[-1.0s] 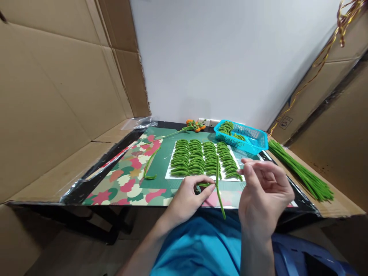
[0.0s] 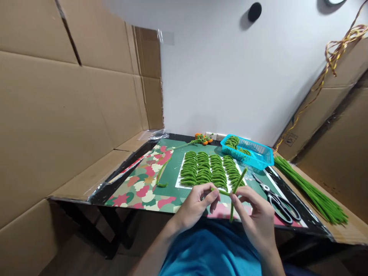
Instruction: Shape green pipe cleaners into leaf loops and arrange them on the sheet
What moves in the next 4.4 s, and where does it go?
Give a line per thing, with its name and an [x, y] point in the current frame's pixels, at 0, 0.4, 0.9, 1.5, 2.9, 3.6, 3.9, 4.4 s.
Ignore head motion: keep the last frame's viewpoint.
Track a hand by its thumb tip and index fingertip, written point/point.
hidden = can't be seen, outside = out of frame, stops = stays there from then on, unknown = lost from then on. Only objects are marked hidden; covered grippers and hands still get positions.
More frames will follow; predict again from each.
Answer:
green pipe cleaner leaf piece: [232, 195] [232, 195] [229, 195] [228, 195] [232, 191] [231, 191] [223, 193] [225, 189]
left hand: [220, 189]/[218, 202] [220, 188]/[218, 199] [222, 184]/[216, 195] [221, 183]/[215, 191] [222, 182]/[219, 187] [222, 181]/[219, 186] [221, 179]/[217, 183] [226, 185]/[223, 182]
right hand: [231, 196]/[231, 200] [230, 193]/[235, 205] [229, 196]/[230, 203] [228, 195]/[227, 202] [233, 188]/[231, 197] [235, 190]/[233, 192] [222, 195]/[222, 198] [223, 193]/[222, 195]

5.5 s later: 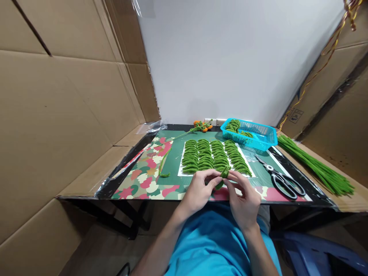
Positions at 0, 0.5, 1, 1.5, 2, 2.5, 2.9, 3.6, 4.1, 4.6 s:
green pipe cleaner leaf piece: [223, 176] [229, 178] [225, 178] [226, 177] [228, 176] [223, 174] [228, 178] [235, 184] [237, 184] [234, 180]
left hand: [225, 177]/[226, 178] [232, 188]/[234, 179] [226, 185]/[228, 195] [231, 182]/[222, 184] [231, 179]/[224, 179] [224, 171]/[218, 173] [230, 179]/[226, 182] [235, 191]/[231, 196] [238, 193]/[231, 198] [236, 186]/[226, 191]
right hand: [226, 182]/[228, 173] [231, 178]/[238, 170] [229, 177]/[235, 167] [231, 176]/[240, 160] [234, 174]/[239, 167] [233, 175]/[238, 165] [230, 176]/[232, 187] [236, 178]/[239, 194] [238, 176]/[242, 193] [240, 175]/[237, 181]

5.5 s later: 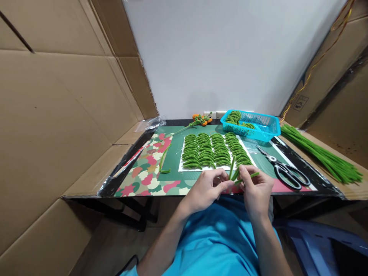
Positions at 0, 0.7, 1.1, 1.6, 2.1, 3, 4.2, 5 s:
green pipe cleaner leaf piece: [235, 176] [235, 175] [232, 172] [230, 174] [227, 172] [226, 172] [223, 169] [222, 174]
left hand: [235, 182]/[227, 187] [235, 182]/[228, 187] [235, 178]/[228, 185] [234, 178]/[232, 182] [232, 175]/[228, 177] [230, 173]/[227, 178] [229, 171]/[224, 174] [232, 178]/[227, 183]
right hand: [240, 166]/[237, 172] [239, 167]/[239, 170] [235, 170]/[235, 169] [231, 170]/[232, 172] [237, 167]/[239, 162] [232, 169]/[233, 167] [230, 171]/[233, 168] [230, 170]/[230, 171]

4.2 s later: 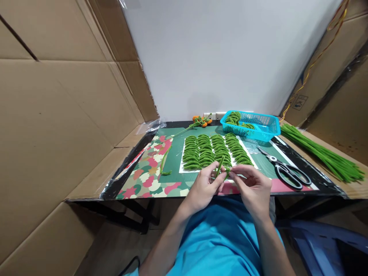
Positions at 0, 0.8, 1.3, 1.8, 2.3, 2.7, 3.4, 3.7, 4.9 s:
green pipe cleaner leaf piece: [223, 170] [222, 175] [220, 177] [223, 179] [223, 178] [219, 172] [218, 168] [216, 168] [207, 167]
left hand: [229, 171]/[224, 175] [232, 179]/[227, 184] [231, 177]/[228, 182] [236, 183]/[232, 187] [234, 182]/[230, 183] [226, 170]/[224, 173] [228, 172]/[222, 175] unknown
right hand: [230, 172]/[233, 169] [230, 171]/[230, 171] [229, 172]/[230, 173] [232, 173]/[232, 167] [239, 178]/[230, 176] [233, 177]/[227, 172] unknown

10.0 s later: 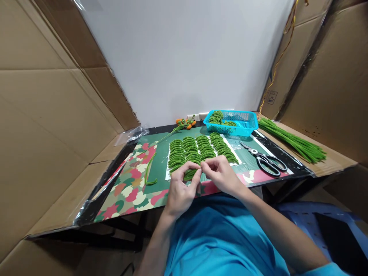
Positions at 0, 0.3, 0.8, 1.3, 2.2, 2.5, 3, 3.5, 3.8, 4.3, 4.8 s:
green pipe cleaner leaf piece: [191, 174] [194, 175] [194, 173] [192, 172] [189, 176] [203, 174] [204, 175] [193, 177] [205, 176] [199, 171] [197, 159]
left hand: [203, 171]/[203, 173] [204, 171]/[205, 174] [204, 172]/[204, 176] [204, 168]/[202, 174] [201, 174]/[198, 179] [200, 179]/[205, 179] [198, 178]/[203, 179] [204, 176]/[201, 181] [202, 179]/[205, 181] [208, 167]/[207, 174] [199, 162]/[200, 164]
right hand: [198, 165]/[213, 176] [203, 165]/[211, 173] [202, 165]/[212, 178] [206, 169]/[205, 170] [203, 174]/[206, 180] [203, 170]/[212, 183] [206, 168]/[219, 183] [211, 179]/[208, 182] [207, 169]/[218, 183] [208, 166]/[211, 171] [196, 150]/[211, 161]

